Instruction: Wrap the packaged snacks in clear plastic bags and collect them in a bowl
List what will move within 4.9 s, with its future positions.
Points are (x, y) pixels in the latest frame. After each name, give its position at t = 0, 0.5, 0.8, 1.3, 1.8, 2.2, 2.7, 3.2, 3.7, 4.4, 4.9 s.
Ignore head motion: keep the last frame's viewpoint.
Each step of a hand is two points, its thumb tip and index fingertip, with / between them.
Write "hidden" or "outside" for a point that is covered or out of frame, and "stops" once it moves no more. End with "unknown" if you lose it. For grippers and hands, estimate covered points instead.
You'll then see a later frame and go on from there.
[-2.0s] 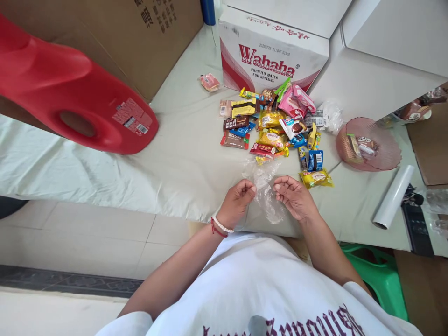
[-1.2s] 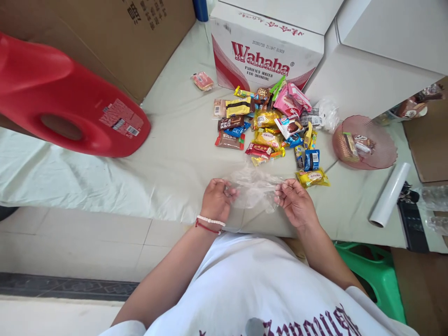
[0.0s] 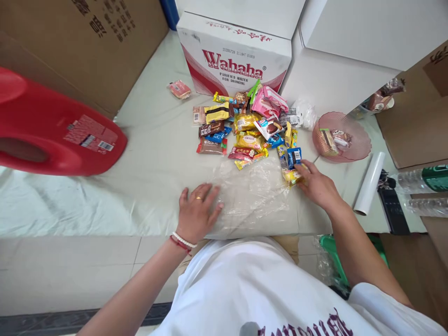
clear plastic bag: (253, 194) (253, 194) (253, 194) (253, 194) (233, 193) (216, 190) (217, 185) (216, 193) (222, 204) (237, 189) (237, 186)
yellow snack packet: (293, 175) (273, 180) (236, 195) (242, 198) (242, 198) (239, 199) (245, 197) (245, 198) (237, 195) (239, 186) (238, 185)
left hand: (220, 204)/(221, 190) (223, 226)/(213, 198) (211, 223)/(219, 203) (208, 244)/(218, 223) (203, 198)/(203, 201) (169, 189)/(162, 183) (236, 205)/(243, 196) (237, 203)/(242, 195) (192, 189)/(188, 181) (243, 198)/(248, 190) (245, 198)/(248, 191)
right hand: (303, 183)/(298, 169) (273, 193)/(273, 175) (241, 204)/(236, 189) (256, 233)/(251, 206) (269, 194)/(269, 198) (256, 201)/(245, 196) (245, 172)/(239, 168) (239, 175)/(236, 176) (245, 210)/(234, 209) (255, 196)/(247, 194) (253, 187)/(251, 187)

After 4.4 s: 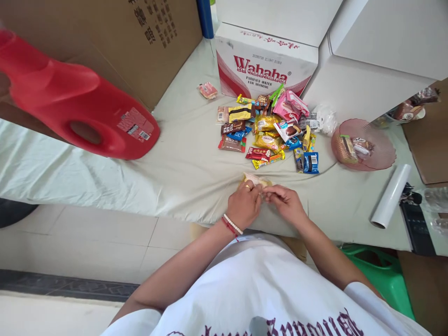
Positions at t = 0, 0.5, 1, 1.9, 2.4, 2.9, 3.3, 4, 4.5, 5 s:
clear plastic bag: (256, 183) (256, 181) (250, 183) (328, 166) (365, 158) stops
yellow snack packet: (255, 182) (255, 181) (251, 182) (320, 167) (363, 157) stops
clear plastic bag: hidden hidden hidden hidden hidden hidden (305, 160) (264, 192) (265, 188) (263, 187)
left hand: (258, 194)/(263, 188) (259, 195)/(263, 189) (250, 191)/(243, 182) (214, 193)/(218, 185) (213, 190)/(214, 185) (211, 191)/(214, 187) (238, 193)/(241, 193) (268, 199)/(262, 204) (242, 188)/(240, 191) (249, 185)/(250, 189)
right hand: (270, 193)/(262, 191) (269, 184)/(267, 185) (257, 180)/(254, 181) unknown

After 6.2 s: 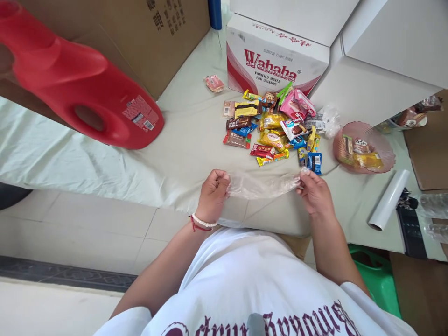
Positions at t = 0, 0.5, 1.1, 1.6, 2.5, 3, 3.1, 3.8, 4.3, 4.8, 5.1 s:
clear plastic bag: (263, 185) (257, 183) (249, 179) (254, 179) (260, 179) (266, 177) (266, 177) (259, 176) (270, 182) (264, 190) (261, 191)
left hand: (232, 175)/(228, 181) (239, 175)/(236, 180) (230, 177)/(232, 182) (235, 172)/(234, 177) (247, 182)/(247, 186) (249, 182)/(246, 185) (250, 183)/(247, 186) (218, 152)/(215, 158) (254, 174)/(245, 178) (239, 178)/(230, 182) (235, 179)/(233, 183)
right hand: (300, 172)/(300, 177) (269, 193)/(267, 190) (250, 181)/(254, 186) (253, 184)/(254, 188) (254, 186)/(254, 186) (250, 194)/(252, 189) (256, 189)/(256, 188) (300, 164)/(307, 170) (293, 166)/(298, 171) (314, 158)/(317, 163) (305, 177)/(301, 167)

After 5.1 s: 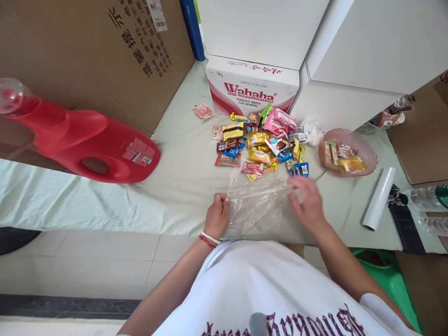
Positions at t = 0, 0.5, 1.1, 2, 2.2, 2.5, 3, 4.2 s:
clear plastic bag: (258, 203) (261, 202) (261, 205) (261, 205) (261, 205) (261, 205) (261, 205) (250, 197)
white and brown snack packet: (278, 145) (278, 145) (278, 145) (275, 184) (293, 179) (266, 189) (253, 193) (251, 205)
left hand: (228, 199)/(226, 203) (227, 202)/(227, 195) (242, 221)/(240, 195) (245, 228)/(232, 199) (245, 230)/(233, 199) (244, 233)/(234, 201) (238, 240)/(231, 206) (216, 194)/(212, 191)
right hand: (290, 192)/(285, 182) (305, 196)/(307, 189) (306, 178)/(303, 172) (276, 193)/(275, 178) (289, 188)/(295, 178) (266, 197)/(263, 182) (259, 200)/(252, 185) (280, 191)/(279, 191)

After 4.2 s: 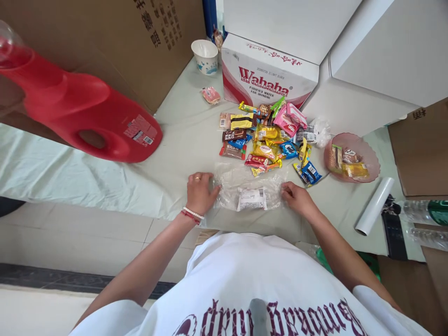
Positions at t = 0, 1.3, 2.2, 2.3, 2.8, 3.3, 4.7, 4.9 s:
clear plastic bag: (249, 191) (238, 201) (268, 199) (262, 198) (255, 189) (356, 152) (348, 149) (348, 149)
white and brown snack packet: (252, 199) (249, 199) (270, 198) (264, 196) (259, 188) (358, 151) (348, 149) (348, 149)
left hand: (218, 184)/(214, 180) (208, 190)/(213, 189) (256, 194)/(256, 189) (255, 195)/(248, 183) (262, 194)/(257, 181) (249, 198)/(241, 184) (278, 192)/(272, 185) (271, 189)/(264, 193)
right hand: (283, 189)/(281, 189) (259, 207)/(243, 204) (283, 192)/(283, 189) (281, 192)/(285, 187) (267, 196)/(261, 188) (358, 158)/(363, 149) (283, 177)/(281, 185) (286, 179)/(287, 189)

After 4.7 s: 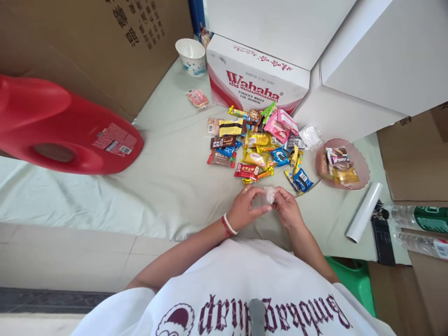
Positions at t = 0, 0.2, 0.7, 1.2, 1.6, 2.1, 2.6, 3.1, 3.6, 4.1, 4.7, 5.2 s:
clear plastic bag: (269, 195) (263, 203) (261, 205) (259, 202) (263, 201) (253, 199) (252, 192) (258, 201) (255, 210) (253, 208) (253, 204) (255, 203)
left hand: (268, 205)/(262, 196) (261, 202)/(255, 204) (251, 213)/(249, 216) (251, 201)/(247, 206) (246, 207)/(243, 208) (242, 216)/(234, 218) (227, 205)/(219, 202) (240, 200)/(232, 201) (231, 189)/(222, 195) (222, 192)/(216, 198) (234, 197)/(229, 199) (220, 192)/(214, 195)
right hand: (273, 189)/(272, 196) (276, 192)/(278, 200) (274, 194)/(267, 187) (267, 201)/(267, 202) (284, 200)/(286, 202) (280, 202)/(284, 194) (273, 192)/(273, 195) (264, 209)/(268, 196) (275, 192)/(275, 188) (272, 200)/(272, 199) (276, 202)/(277, 201) (291, 197)/(294, 198)

